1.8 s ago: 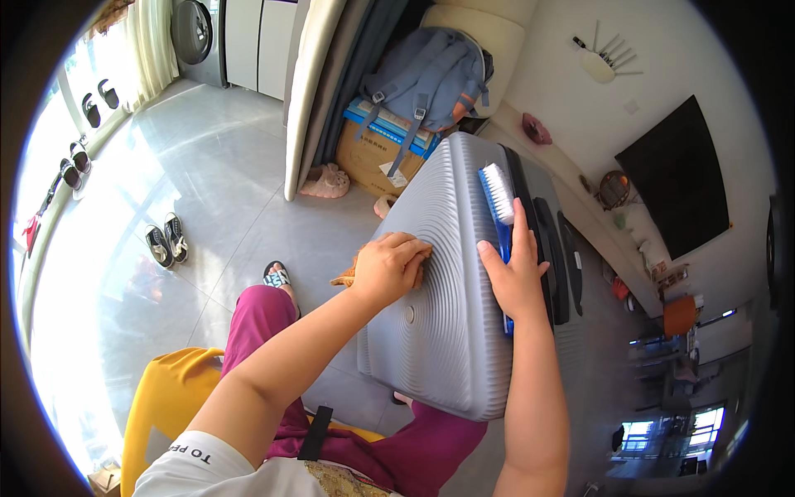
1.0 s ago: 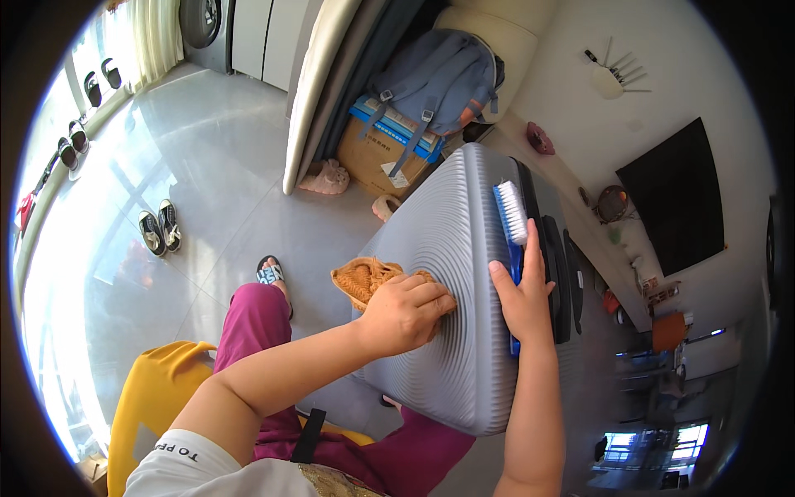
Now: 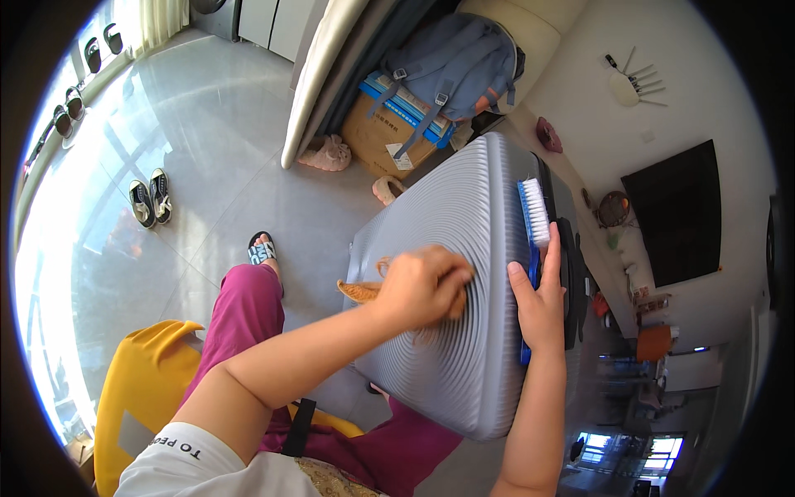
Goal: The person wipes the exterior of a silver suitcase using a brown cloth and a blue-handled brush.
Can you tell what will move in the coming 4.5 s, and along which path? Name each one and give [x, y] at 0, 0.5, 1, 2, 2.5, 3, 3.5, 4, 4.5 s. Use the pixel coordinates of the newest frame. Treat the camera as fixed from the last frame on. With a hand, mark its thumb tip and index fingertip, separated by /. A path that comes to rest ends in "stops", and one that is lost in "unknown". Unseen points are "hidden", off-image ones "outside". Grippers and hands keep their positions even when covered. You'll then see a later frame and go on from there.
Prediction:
brown cloth: [388, 286] [382, 272] [377, 284] [427, 295] [419, 299] [411, 272] [382, 283] [410, 279] [380, 252]
left hand: [461, 274]/[461, 269] [453, 260]/[450, 255] [454, 289]/[452, 282] [447, 257]/[436, 258] [471, 318]/[470, 277] [445, 247]/[447, 232] [458, 290]/[465, 280] [456, 258]/[451, 249] [456, 271]/[461, 260]

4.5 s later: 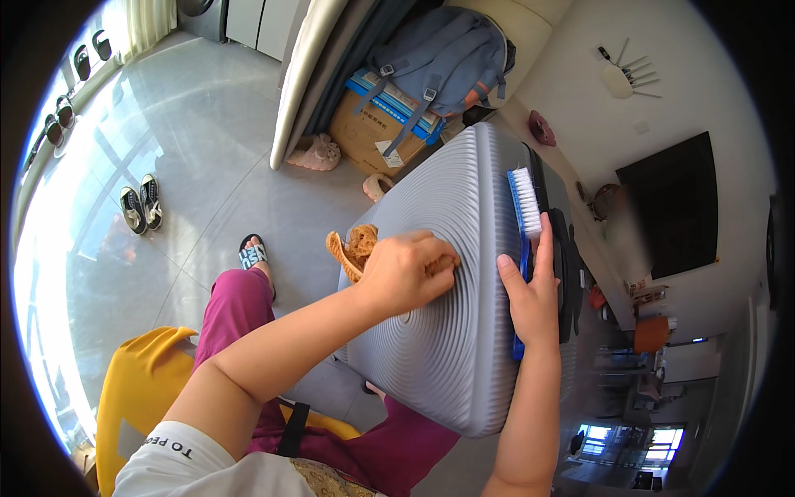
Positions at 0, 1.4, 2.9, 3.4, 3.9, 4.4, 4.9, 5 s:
brown cloth: [364, 252] [356, 271] [370, 288] [384, 297] [381, 284] [399, 296] [401, 277] [369, 274]
left hand: [444, 270]/[449, 258] [438, 277]/[441, 269] [437, 259]/[435, 251] [445, 273]/[446, 266] [445, 265]/[437, 264] [410, 259]/[422, 245] [419, 243]/[409, 238] [438, 253]/[427, 245]

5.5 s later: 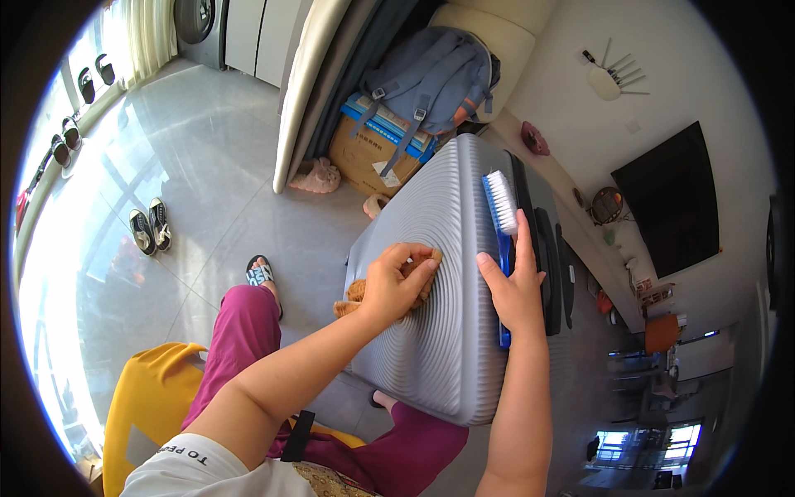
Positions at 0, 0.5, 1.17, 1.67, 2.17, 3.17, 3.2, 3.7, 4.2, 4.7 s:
brown cloth: [365, 296] [350, 271] [348, 276] [351, 270] [378, 306] [357, 270] [355, 273] [361, 274] [362, 284] [362, 329]
silver ribbed suitcase: [460, 281] [457, 280] [455, 280] [456, 281] [456, 280] [455, 280] [455, 279] [455, 277] [459, 283] [471, 293]
left hand: [432, 263]/[426, 251] [431, 260]/[432, 255] [427, 261]/[428, 257] [430, 267]/[431, 265] [416, 262]/[413, 259] [425, 250]/[422, 247] [426, 251]/[423, 249] [426, 251]/[422, 250] [438, 313]/[443, 309] [442, 330]/[445, 326]

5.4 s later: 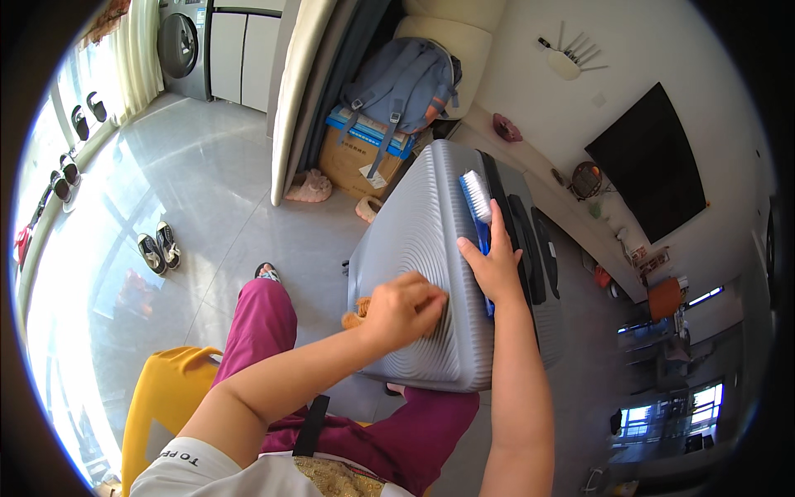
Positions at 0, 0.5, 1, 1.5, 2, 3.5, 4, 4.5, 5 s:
brown cloth: [363, 313] [383, 329] [379, 324] [379, 344] [373, 316] [406, 293] [379, 363] [378, 312] [405, 367]
silver ribbed suitcase: [452, 267] [465, 271] [478, 270] [484, 272] hidden [483, 269] [484, 272] [481, 270] [467, 268]
blue-handled brush: [482, 229] [478, 226] [466, 218] [473, 220] hidden [472, 216] [474, 219] [477, 219] [486, 227]
left hand: [440, 298]/[440, 294] [446, 295]/[445, 291] [445, 256]/[446, 251] [452, 358]/[464, 353] [448, 328]/[454, 321] [438, 338]/[446, 333] [442, 337]/[445, 332] [457, 329]/[468, 327] [450, 326]/[450, 318]
right hand: [460, 242]/[495, 202] [454, 238]/[492, 198] [445, 231]/[482, 192] [452, 233]/[487, 195] unknown

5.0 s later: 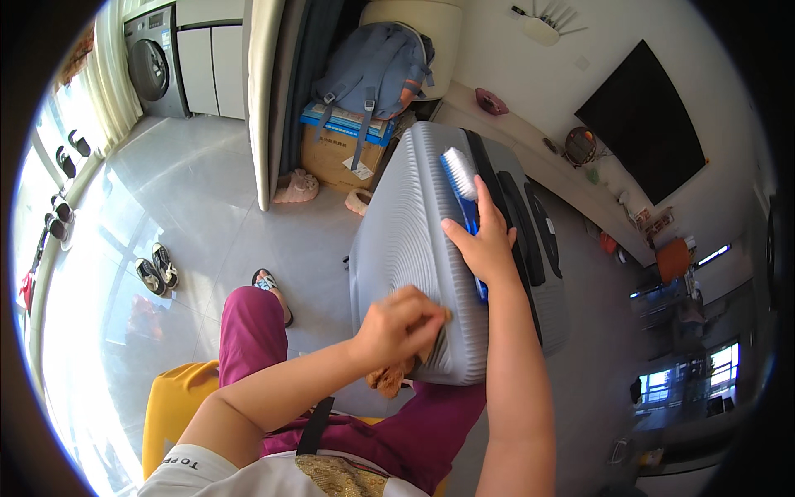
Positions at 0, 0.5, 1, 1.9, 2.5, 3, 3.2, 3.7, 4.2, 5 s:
brown cloth: [394, 367] [368, 328] [384, 312] [357, 314] [388, 290] [363, 263] [372, 267] [379, 275] [372, 285] [393, 257]
silver ribbed suitcase: [452, 255] [434, 254] [429, 252] [441, 250] [433, 250] [436, 248] [436, 248] [436, 249] [438, 250] [434, 244]
left hand: [437, 319]/[436, 311] [410, 293]/[408, 289] [414, 247]/[411, 247] [432, 286]/[430, 286] [424, 217]/[419, 218] [427, 235]/[424, 235] [417, 225]/[416, 224] [438, 242]/[436, 245] [431, 275]/[430, 258] [408, 224]/[409, 206]
right hand: [444, 225]/[479, 179] [460, 222]/[493, 179] [461, 219]/[492, 178] [462, 216]/[496, 179] [457, 219]/[492, 178] [462, 221]/[496, 182] [462, 217]/[497, 181] [462, 222]/[496, 182] [461, 225]/[497, 185] [455, 219]/[488, 178]

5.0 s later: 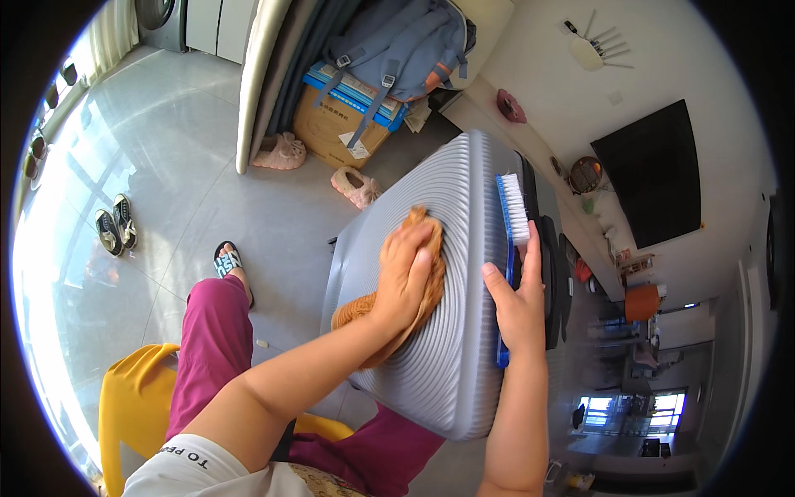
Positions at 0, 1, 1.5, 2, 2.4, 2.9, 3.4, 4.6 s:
brown cloth: [400, 292] [394, 306] [396, 291] [385, 277] [386, 285] [364, 325] [373, 336] [385, 343]
silver ribbed suitcase: [451, 286] [455, 287] [452, 291] [441, 298] [438, 296] [425, 291] [430, 287] [449, 286]
blue-handled brush: [512, 251] [518, 251] [510, 260] [503, 273] [509, 279] [519, 272] [520, 258] [525, 247]
left hand: [428, 257]/[432, 234] [423, 235]/[420, 230] [432, 209]/[430, 199] [415, 184]/[414, 179] [461, 244]/[467, 222] [408, 317]/[406, 291] [384, 313]/[381, 291] [416, 351]/[408, 313]
right hand: [485, 266]/[529, 224] [495, 262]/[534, 226] [483, 276]/[525, 233] [474, 294]/[520, 246] [483, 299]/[525, 249] [493, 294]/[534, 249] [497, 271]/[533, 232] [504, 255]/[537, 224]

